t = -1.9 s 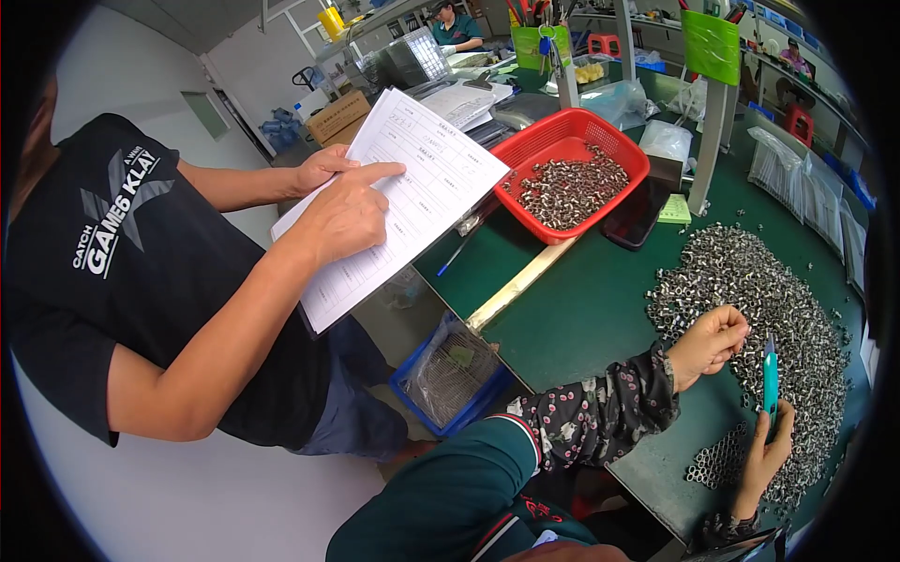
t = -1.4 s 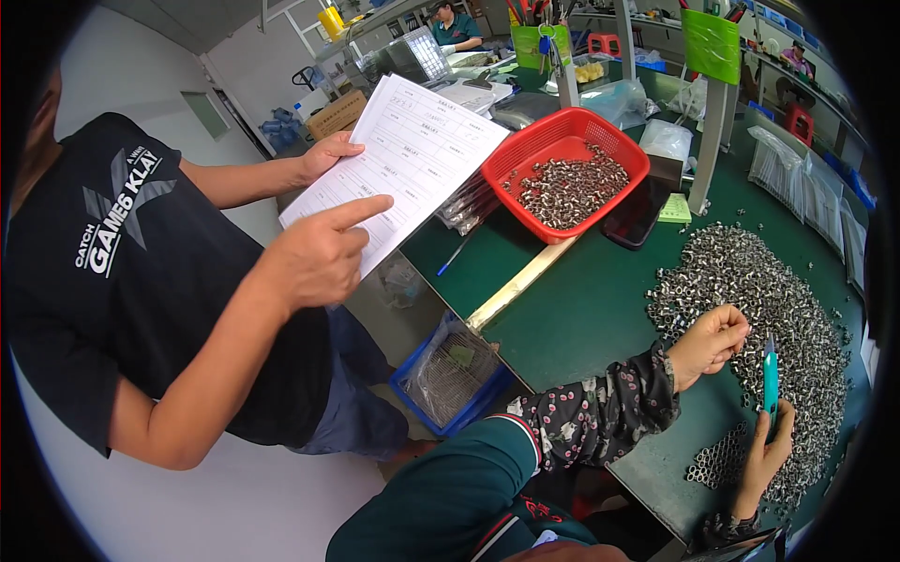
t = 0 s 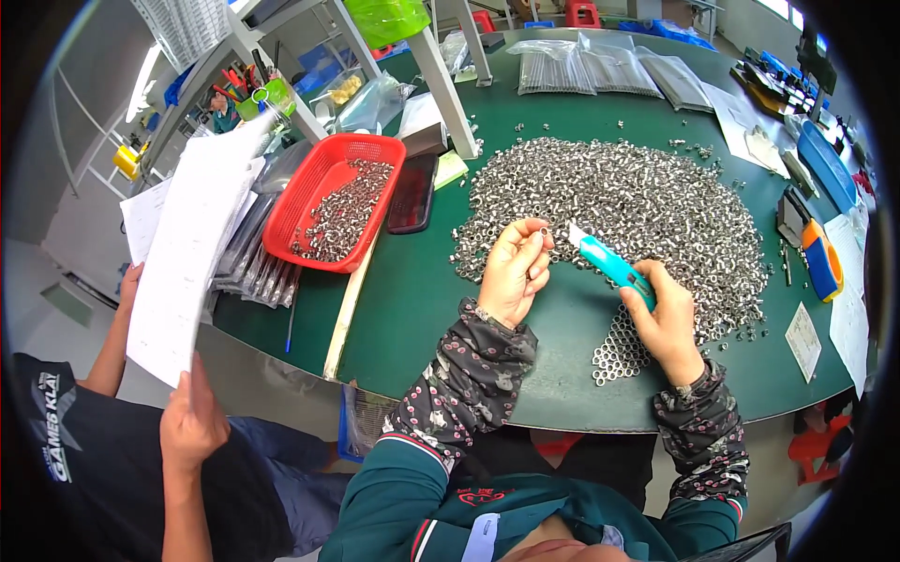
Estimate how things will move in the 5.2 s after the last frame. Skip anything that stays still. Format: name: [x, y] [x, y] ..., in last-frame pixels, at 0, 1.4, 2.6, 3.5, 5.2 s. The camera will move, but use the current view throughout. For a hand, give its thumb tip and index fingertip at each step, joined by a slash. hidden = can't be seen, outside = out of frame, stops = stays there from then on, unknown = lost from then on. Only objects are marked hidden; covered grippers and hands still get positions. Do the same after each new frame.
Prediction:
teal utility knife: [612, 264] [597, 277] [614, 262] [654, 224] hidden
small metal ring: [544, 232] [550, 250] hidden hidden hidden
left hand: [535, 234]/[542, 227] [540, 236]/[550, 246] [328, 154]/[352, 147] [568, 210]/[574, 217] [620, 284]/[616, 280]
right hand: [628, 290]/[638, 274] [617, 300]/[629, 279] [634, 286]/[643, 267] [668, 258]/[669, 242] unknown

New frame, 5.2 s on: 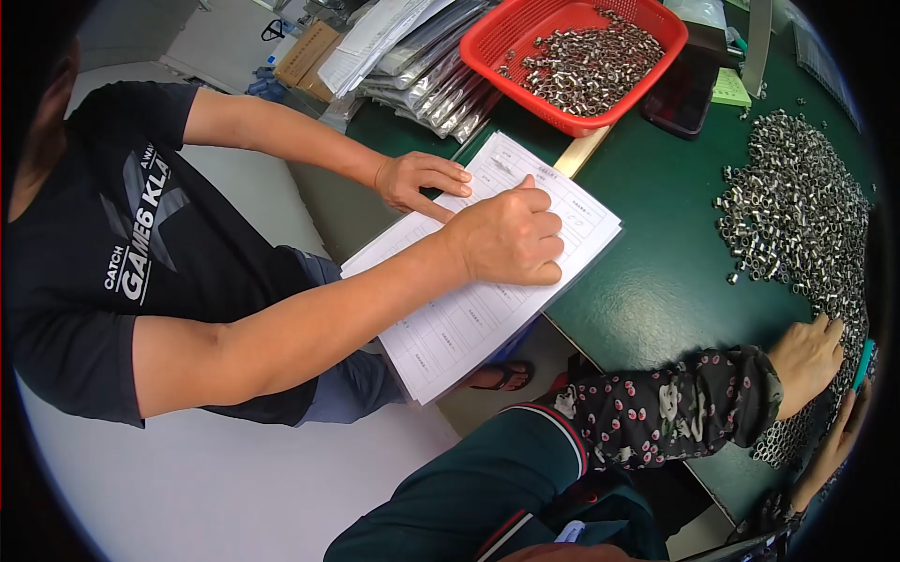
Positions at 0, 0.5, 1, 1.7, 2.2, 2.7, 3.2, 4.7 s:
teal utility knife: hidden hidden hidden [860, 346] [858, 345] [845, 357] [831, 350] [820, 351]
small metal ring: hidden hidden hidden hidden hidden [830, 316] [825, 265] [817, 274]
left hand: [818, 365]/[817, 359] [809, 382]/[809, 374] [805, 401]/[803, 399] [805, 356]/[816, 345] [788, 401]/[800, 397] [826, 321]/[833, 309] [816, 248]/[824, 263] [816, 256]/[822, 267]

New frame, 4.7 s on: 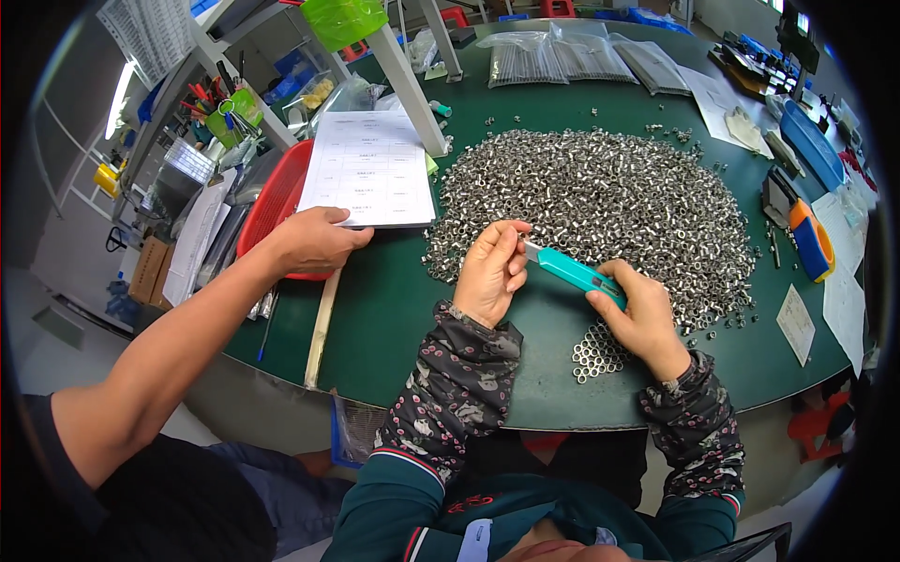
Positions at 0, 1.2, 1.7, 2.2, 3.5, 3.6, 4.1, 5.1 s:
teal utility knife: [574, 273] [578, 269] [583, 269] [596, 250] [577, 267] [577, 267] [582, 265] [604, 257]
small metal ring: [522, 237] [526, 244] [529, 255] [528, 245] [526, 240] [526, 240] [529, 241] [520, 233]
left hand: [510, 229]/[526, 228] [518, 232]/[524, 250] [526, 239]/[525, 257] [517, 233]/[525, 247] [517, 236]/[526, 233] [517, 236]/[526, 233] [519, 238]/[528, 237] [503, 225]/[521, 231]
right hand: [594, 296]/[604, 278] [604, 291]/[616, 270] [615, 285]/[625, 265] [621, 274]/[635, 256] [600, 288]/[611, 276] [601, 288]/[612, 275] [605, 286]/[620, 267] [608, 279]/[630, 274]

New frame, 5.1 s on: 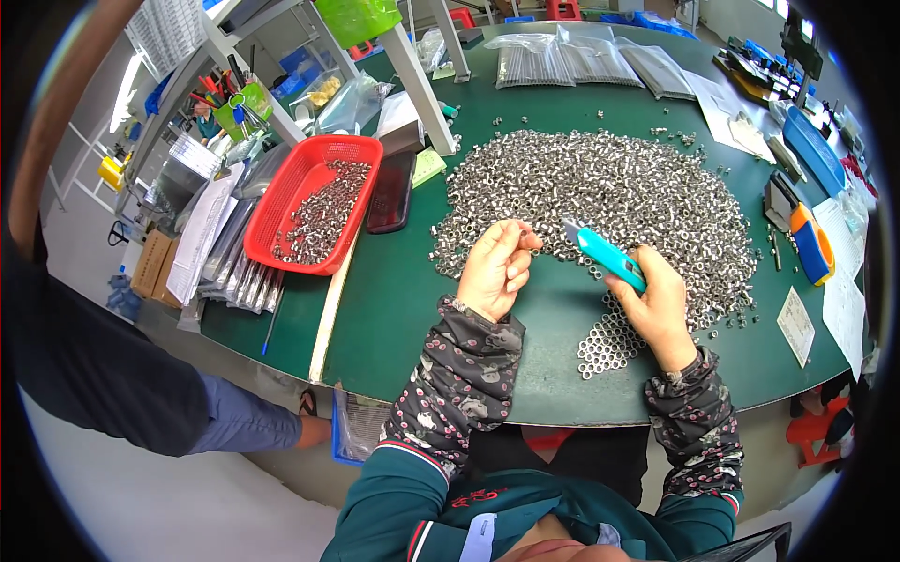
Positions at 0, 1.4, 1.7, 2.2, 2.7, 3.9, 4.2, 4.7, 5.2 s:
teal utility knife: [607, 256] [589, 270] stops
small metal ring: [526, 232] [521, 231] [520, 230] [528, 235] [528, 242] [529, 244] [528, 247] [528, 253] [531, 261]
left hand: [510, 224]/[528, 229] [506, 225]/[518, 225] [506, 226]/[518, 226] [515, 229]/[523, 235] [519, 229]/[529, 240] [518, 226]/[532, 247] [520, 228]/[531, 248] [522, 230]/[529, 254] [530, 241]/[530, 261]
right hand: [611, 278]/[633, 273] [611, 293]/[623, 270] [609, 293]/[622, 270] [605, 294]/[614, 273] [607, 292]/[616, 268] [604, 296]/[607, 283] [607, 295]/[612, 280] [609, 291]/[617, 271] [617, 290]/[622, 266]

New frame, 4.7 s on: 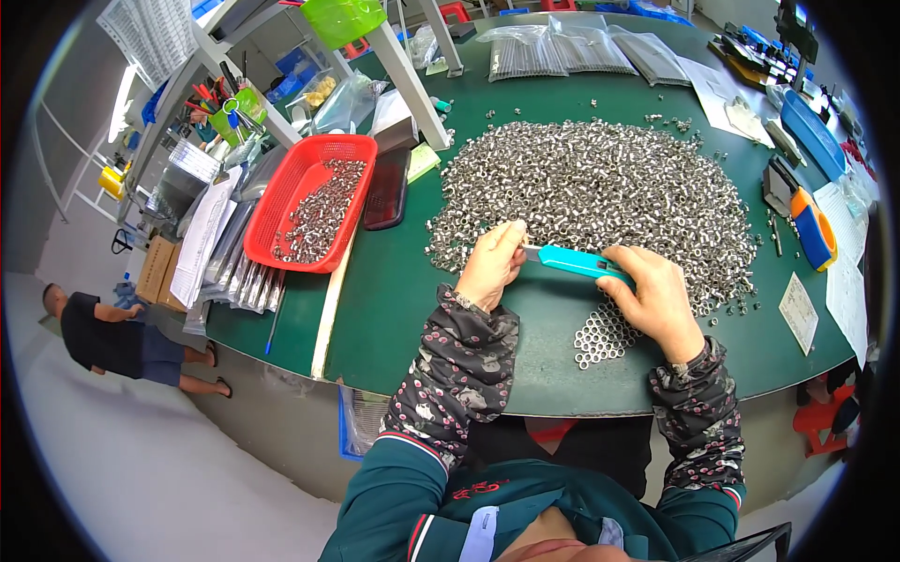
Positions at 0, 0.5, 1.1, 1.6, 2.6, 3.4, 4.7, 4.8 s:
teal utility knife: [578, 263] [579, 262] [588, 262] [591, 261] [583, 256] [584, 250] [591, 219] [593, 214]
small metal ring: [523, 243] [526, 252] [536, 263] [542, 264] [527, 232] [527, 235] [561, 260] [566, 262]
left hand: [516, 220]/[524, 245] [525, 232]/[526, 251] [539, 250]/[530, 265] [544, 254]/[529, 274] [521, 228]/[520, 224] [516, 228]/[521, 227] [556, 249]/[562, 252] [559, 254]/[565, 257]
right hand: [605, 279]/[612, 259] [613, 278]/[618, 254] [625, 274]/[625, 243] [634, 265]/[631, 244] [610, 275]/[614, 255] [614, 272]/[623, 244] [561, 265]/[589, 259] [564, 260]/[582, 257]

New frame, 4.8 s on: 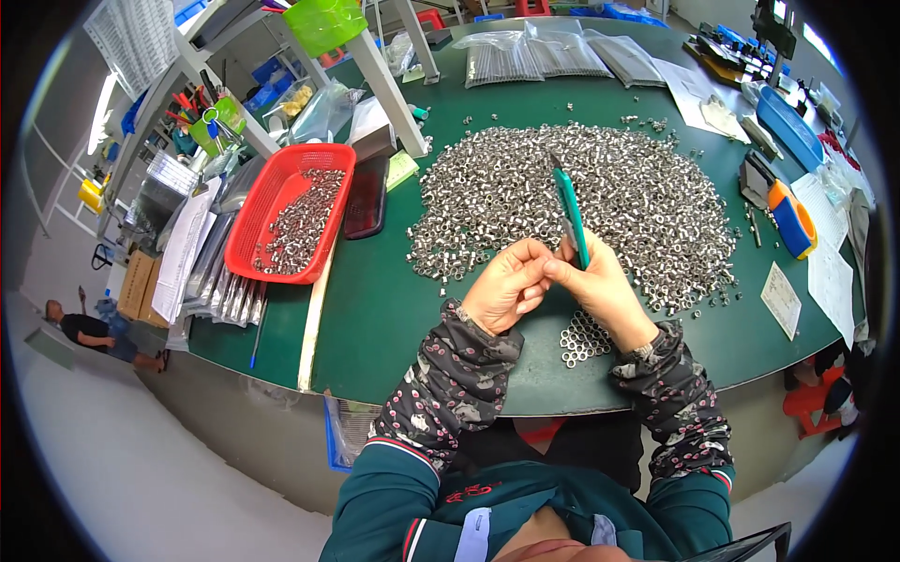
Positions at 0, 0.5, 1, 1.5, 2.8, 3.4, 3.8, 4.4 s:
teal utility knife: [572, 215] [609, 211] [608, 218] [610, 220] [558, 254] stops
small metal ring: [547, 264] [533, 240] [523, 236] [519, 234] [499, 223] [504, 229] stops
left hand: [540, 256]/[546, 259] [520, 239]/[529, 242] [510, 234]/[524, 229] [506, 231]/[517, 231] [488, 223]/[499, 216] [496, 227]/[507, 222] [485, 224]/[497, 221] [492, 225]/[504, 225]
right hand: [545, 262]/[563, 258] [584, 248]/[597, 248] [589, 255]/[598, 251] [590, 256]/[599, 253] [582, 274]/[591, 269] stops

